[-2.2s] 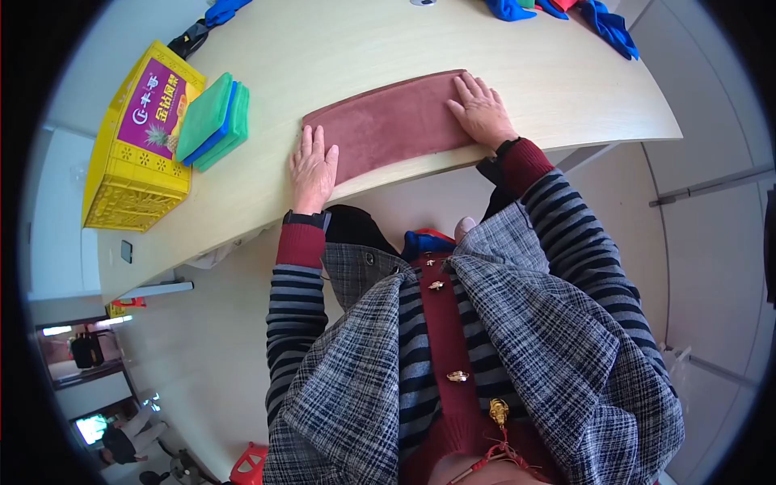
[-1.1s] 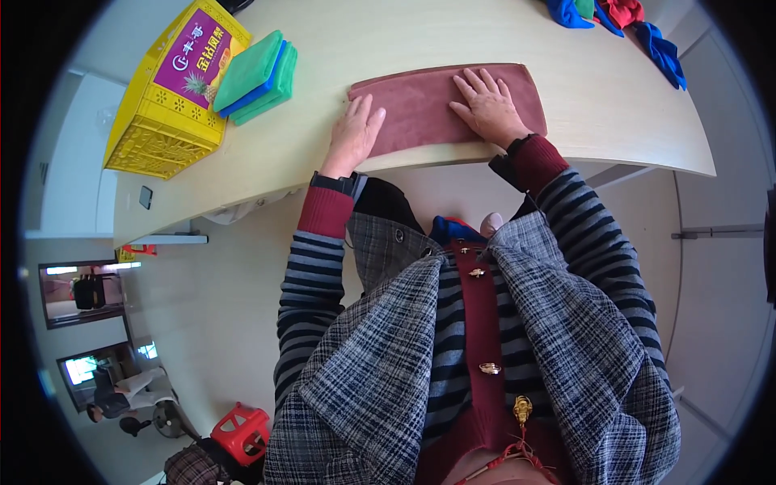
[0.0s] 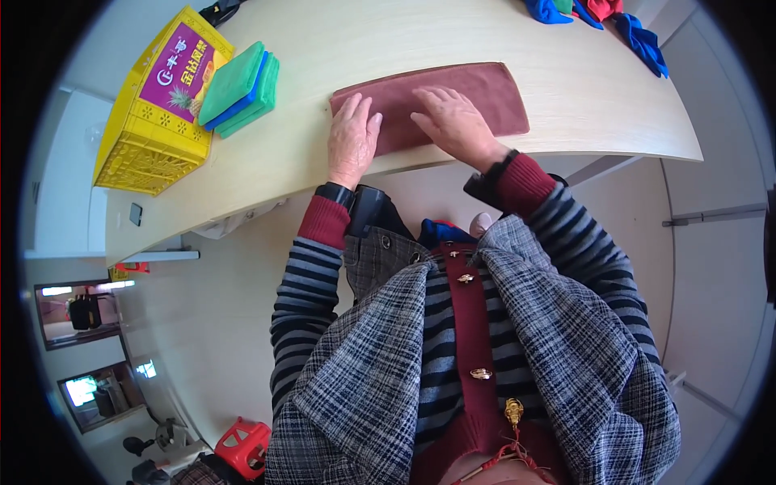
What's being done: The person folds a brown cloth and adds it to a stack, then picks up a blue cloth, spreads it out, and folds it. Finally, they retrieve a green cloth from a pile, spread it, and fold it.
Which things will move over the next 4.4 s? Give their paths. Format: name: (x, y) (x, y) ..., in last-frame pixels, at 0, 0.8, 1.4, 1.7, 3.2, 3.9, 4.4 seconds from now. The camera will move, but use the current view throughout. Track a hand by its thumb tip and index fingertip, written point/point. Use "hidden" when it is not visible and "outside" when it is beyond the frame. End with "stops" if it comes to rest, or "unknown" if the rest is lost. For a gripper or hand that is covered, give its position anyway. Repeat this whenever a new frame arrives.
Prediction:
brown cloth: (418, 107) (418, 107) (418, 107) (418, 107) (390, 121) (452, 102) (468, 106)
left hand: (378, 117)/(369, 103) (371, 134)/(359, 109) (491, 174)/(496, 171) (488, 179)/(492, 177) (312, 127)/(315, 120) (450, 69)/(443, 70) (464, 78)/(453, 85)
right hand: (408, 121)/(412, 90) (460, 99)/(472, 73) (445, 87)/(447, 87) (429, 107)/(434, 109) (392, 124)/(396, 95) (419, 180)/(413, 144) (424, 190)/(416, 152)

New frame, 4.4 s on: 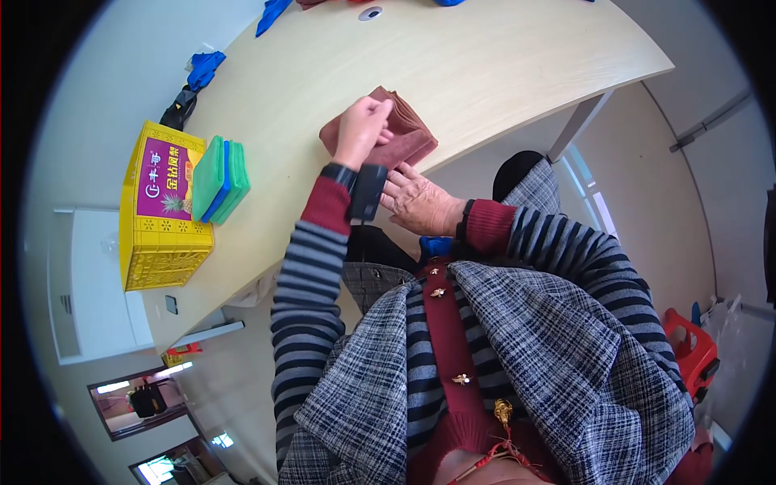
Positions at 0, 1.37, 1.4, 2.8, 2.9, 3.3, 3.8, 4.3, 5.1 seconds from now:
brown cloth: (398, 131) (366, 152) (366, 151) (374, 137) stops
left hand: (389, 104)/(384, 114) (350, 164)/(332, 144) (345, 162)/(327, 144) (381, 184)/(350, 159) (382, 187)/(351, 161) (379, 185)/(353, 160) (278, 447)/(260, 447) (256, 445)/(245, 463) (374, 151)/(359, 130)
right hand: (392, 221)/(372, 190) (374, 138)/(373, 109) (376, 139)/(374, 109) (354, 163)/(344, 140) (363, 156)/(353, 133) (386, 125)/(380, 102) (404, 115)/(400, 92) unknown

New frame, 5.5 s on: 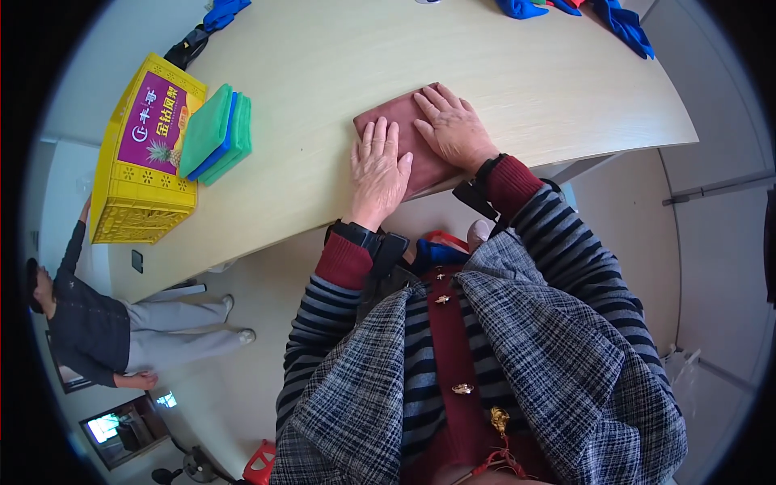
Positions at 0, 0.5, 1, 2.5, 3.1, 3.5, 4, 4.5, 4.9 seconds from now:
brown cloth: (410, 138) (410, 138) (410, 138) (180, 128) (197, 133) stops
blue cloth: (519, 8) (519, 8) (519, 8) (519, 8) (519, 8) (519, 8) outside (420, 8) (420, 8)
left hand: (408, 155)/(392, 123) (416, 156)/(393, 125) (415, 156)/(390, 126) (166, 137)/(175, 129) (237, 157)/(246, 158) (357, 180)/(355, 182) (362, 183)/(351, 183) (366, 182)/(353, 180) (366, 177)/(354, 175)
right hand: (419, 121)/(421, 93) (393, 139)/(387, 109) (416, 122)/(420, 93) (424, 162)/(422, 134) (433, 159)/(430, 130) (529, 36)/(527, 35) (492, 4)/(502, 2) (415, 82)/(416, 80) (430, 52)/(431, 44)

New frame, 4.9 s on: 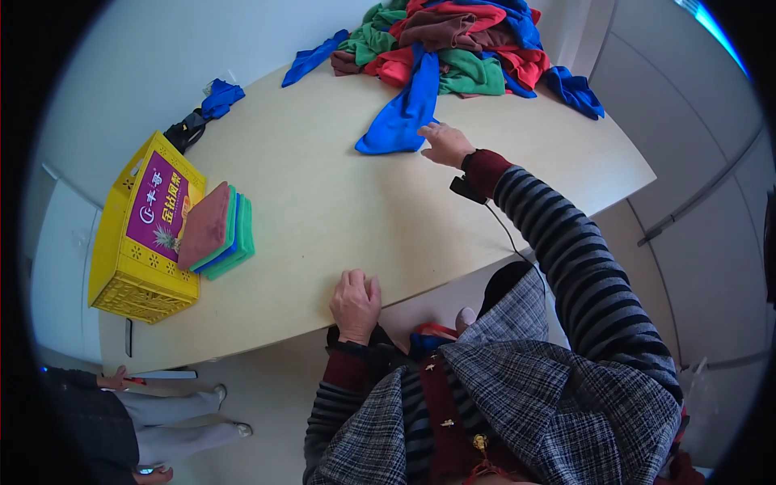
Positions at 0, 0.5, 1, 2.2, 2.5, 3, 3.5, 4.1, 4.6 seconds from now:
blue cloth: (405, 114) (415, 108) (413, 204) (390, 257) (401, 264) (384, 275) (391, 268) (416, 256) (391, 262)
left hand: (374, 280)/(363, 279) (381, 281)/(367, 277) (362, 274)/(349, 269) (241, 353)/(238, 341) (261, 354)/(262, 344) (281, 350)/(280, 341) (270, 355)/(270, 346) (273, 343)/(274, 338) (271, 357)/(268, 347)
right hand: (420, 156)/(420, 148) (412, 149)/(408, 144) (377, 325)/(369, 316) (485, 230)/(482, 232) (485, 245)/(483, 243) (411, 246)/(412, 243) (457, 210)/(457, 209) (615, 270)/(616, 268) (462, 199)/(472, 187)

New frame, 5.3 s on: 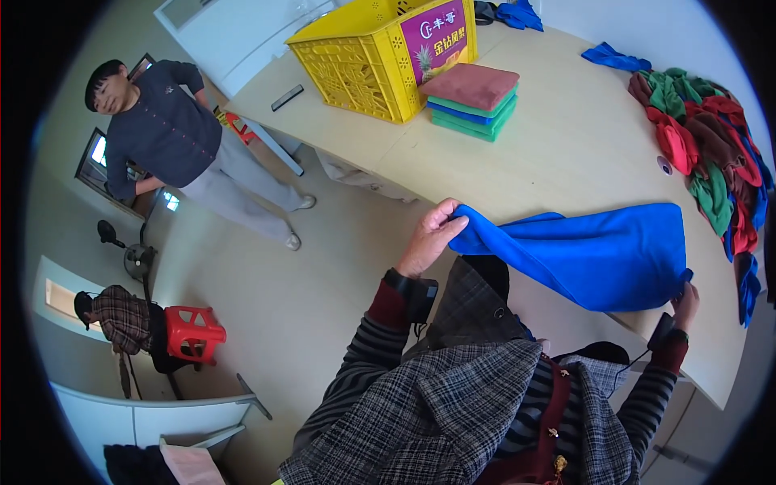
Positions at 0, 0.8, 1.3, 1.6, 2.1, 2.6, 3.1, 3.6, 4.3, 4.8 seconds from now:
blue cloth: (588, 255) (606, 252) (601, 261) (579, 269) (576, 259) (583, 267) (594, 248) (594, 243) (640, 226) (628, 132)
left hand: (467, 220)/(471, 216) (475, 208)/(479, 209) (609, 256)/(612, 245) (584, 246)/(584, 237) (571, 247)/(573, 239) (576, 254)/(578, 244) (605, 189)/(604, 181) (573, 150)/(575, 141) (556, 109)/(558, 99) (531, 32)/(529, 27)
right hand: (681, 293)/(678, 290) (704, 305)/(703, 298) (636, 234)/(637, 216) (601, 251)/(598, 234) (581, 250)/(578, 236) (579, 264)/(579, 247) (629, 298)/(634, 284) (672, 285)/(663, 284) (759, 227)/(751, 222) (729, 152)/(720, 145)

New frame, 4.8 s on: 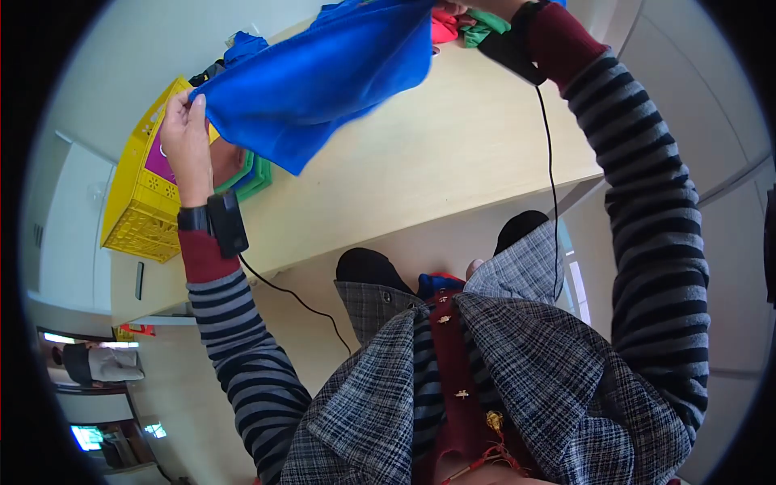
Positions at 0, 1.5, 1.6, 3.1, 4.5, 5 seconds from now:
blue cloth: (321, 79) (379, 153) (380, 154) (407, 162) (375, 131) (368, 81)
left hand: (196, 98)/(197, 93) (419, 227)/(420, 219) (421, 226)/(422, 218) (329, 210)/(323, 217) (229, 104)/(229, 98) (232, 84)/(228, 81)
right hand: outside (448, 212)/(429, 195) (443, 220)/(426, 204) (497, 203)/(487, 193) (525, 24)/(516, 18) (486, 1)/(480, 1)

